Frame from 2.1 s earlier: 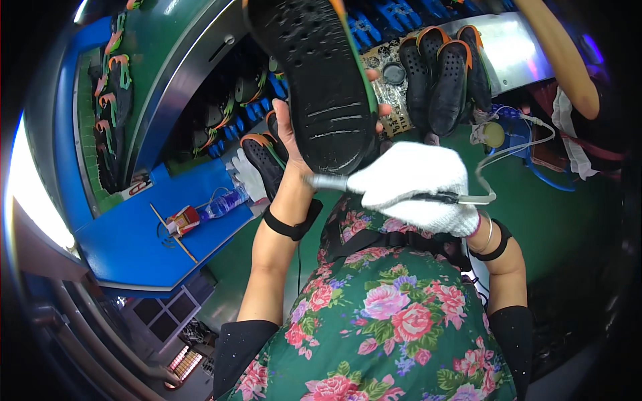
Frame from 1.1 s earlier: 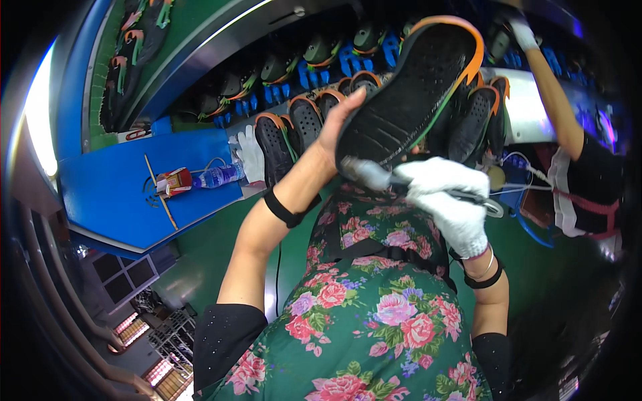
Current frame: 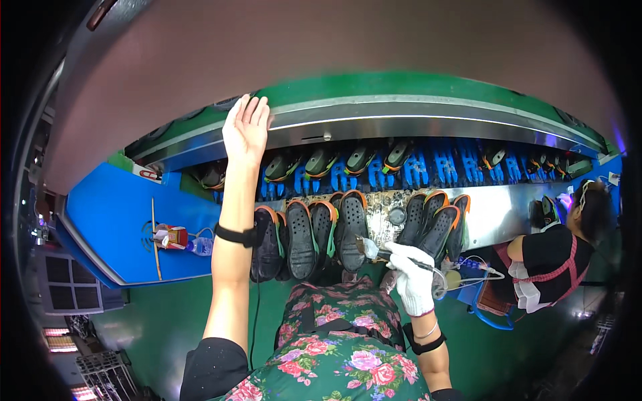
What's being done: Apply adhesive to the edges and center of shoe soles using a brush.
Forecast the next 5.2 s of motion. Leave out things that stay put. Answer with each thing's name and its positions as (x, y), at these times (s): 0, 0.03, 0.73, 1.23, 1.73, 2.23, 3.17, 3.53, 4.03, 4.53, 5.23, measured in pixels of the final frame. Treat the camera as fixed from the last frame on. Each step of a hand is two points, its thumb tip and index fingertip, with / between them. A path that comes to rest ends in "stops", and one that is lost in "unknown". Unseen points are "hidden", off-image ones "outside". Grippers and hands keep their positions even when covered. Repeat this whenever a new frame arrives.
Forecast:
glue brush with feed tube: (377, 253) (378, 252) (411, 248) (377, 254) (367, 247) (393, 205) (367, 236) (373, 238) (353, 262) (356, 264) (356, 267)
black sole with orange-green trim: hidden hidden (297, 121) (343, 281) (347, 261) (376, 250) (351, 237) (347, 237) (350, 226) (345, 221) (341, 212)
left hand: (239, 98)/(254, 95) (242, 95)/(250, 89) (236, 139)/(228, 131) (331, 216)/(356, 227) (310, 238)/(367, 253) (339, 231)/(387, 231) (324, 230)/(368, 230) (319, 226)/(366, 233) (313, 215)/(374, 241) (299, 206)/(367, 220) (295, 200)/(366, 217)
right hand: (396, 260)/(395, 247) (396, 261)/(396, 248) (431, 260)/(431, 246) (398, 267)/(395, 257) (385, 265)/(379, 254) (388, 251)/(386, 232) (374, 279)/(375, 262) (380, 275)/(378, 262) (360, 295)/(354, 284) (363, 300)/(361, 286) (369, 296)/(367, 286)

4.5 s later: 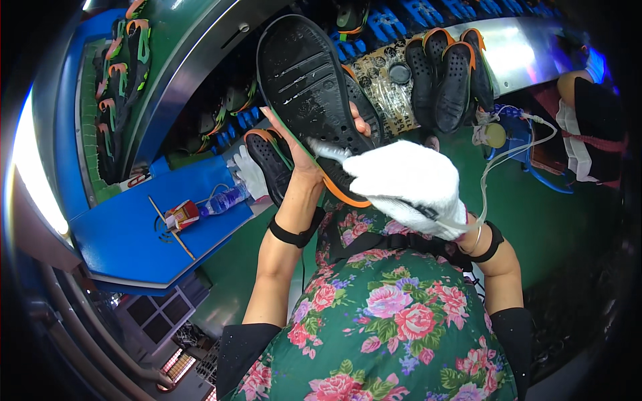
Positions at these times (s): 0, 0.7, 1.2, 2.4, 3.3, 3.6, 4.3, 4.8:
glue brush with feed tube: (339, 154) (342, 159) (347, 169) (365, 157) (344, 206) (345, 212) (372, 132) (354, 76)
black sole with orange-green trim: (313, 105) (299, 97) (301, 94) (318, 90) (368, 117) (359, 121) (356, 126) (363, 116)
left hand: (253, 117)/(340, 91) (240, 115)/(334, 88) (237, 111)/(333, 93) (247, 96)/(344, 65) (312, 77)/(377, 96) (320, 84)/(379, 115) (300, 125)/(349, 110) (322, 129)/(377, 109)
right hand: (372, 199)/(356, 184) (377, 191)/(365, 180) (378, 198)/(369, 188) (393, 185)/(389, 176) (382, 223)/(365, 224) (387, 224)/(373, 223) (405, 167)/(395, 157) (394, 139)/(377, 121)

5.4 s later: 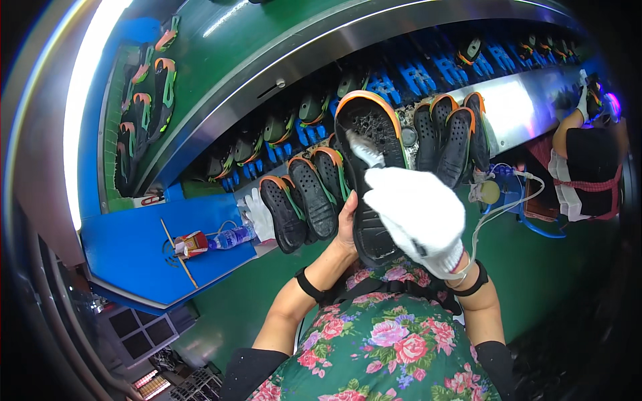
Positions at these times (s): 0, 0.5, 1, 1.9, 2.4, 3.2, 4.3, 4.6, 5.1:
glue brush with feed tube: (372, 157) (350, 180) (353, 182) (353, 209) (348, 229) (365, 210) (379, 182) (395, 178) (420, 174)
black sole with orange-green trim: (371, 175) (349, 156) (331, 150) (340, 150) (370, 151) (374, 159) hidden hidden (178, 79)
left hand: (335, 193)/(384, 178) (321, 169)/(374, 157) (312, 157)/(362, 136) (297, 159)/(364, 136) (320, 157)/(373, 151) (339, 162)/(373, 162) (192, 86)/(206, 71) (271, 17)/(246, 5) (191, 141)/(186, 131)
right hand: (393, 211)/(377, 197) (383, 215)/(373, 202) (376, 225)/(362, 217) (379, 242)/(371, 235) (365, 264)/(351, 255) (392, 222)/(388, 213) (406, 188)/(401, 174) (416, 182)/(411, 168) (446, 180)/(440, 163)

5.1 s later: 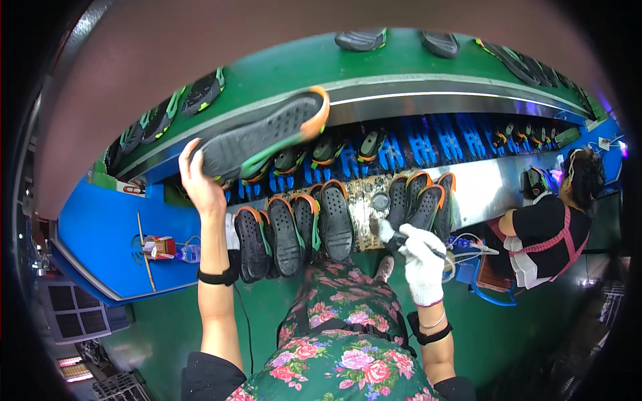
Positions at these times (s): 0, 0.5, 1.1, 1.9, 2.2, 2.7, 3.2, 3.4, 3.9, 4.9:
glue brush with feed tube: (391, 236) (346, 242) (352, 202) (330, 227) (333, 235) (342, 229) (328, 254) (336, 247) (328, 261) (332, 268)
black sole with orange-green trim: (259, 135) (332, 275) (345, 239) (343, 234) (335, 227) (325, 229) (323, 217) (320, 215) (316, 206) (307, 197)
left hand: (200, 151)/(197, 140) (310, 218)/(335, 223) (302, 221)/(352, 213) (310, 224)/(355, 220) (306, 233)/(350, 228) (284, 217)/(335, 210) (282, 207)/(349, 218) (277, 205)/(346, 215) (268, 200)/(340, 205) (252, 198)/(334, 195)
right hand: (413, 244)/(410, 229) (372, 253)/(369, 244) (367, 236)/(364, 224) (357, 263)/(351, 244) (348, 268)/(343, 252) (355, 266)/(349, 254) (340, 289)/(332, 277) (346, 285)/(339, 273) (342, 294)/(333, 285) (352, 295)/(351, 285)

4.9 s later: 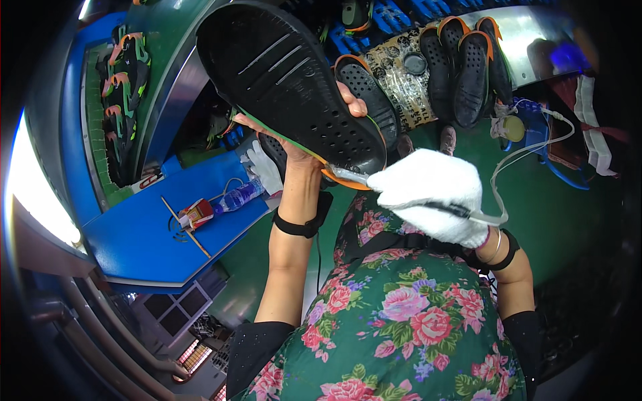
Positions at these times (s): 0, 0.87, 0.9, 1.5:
black sole with orange-green trim: (293, 92) (309, 88) (309, 87) (320, 83)
left hand: (232, 127)/(325, 74) (238, 119)/(340, 77) (238, 119)/(340, 76) (246, 105)/(349, 74)

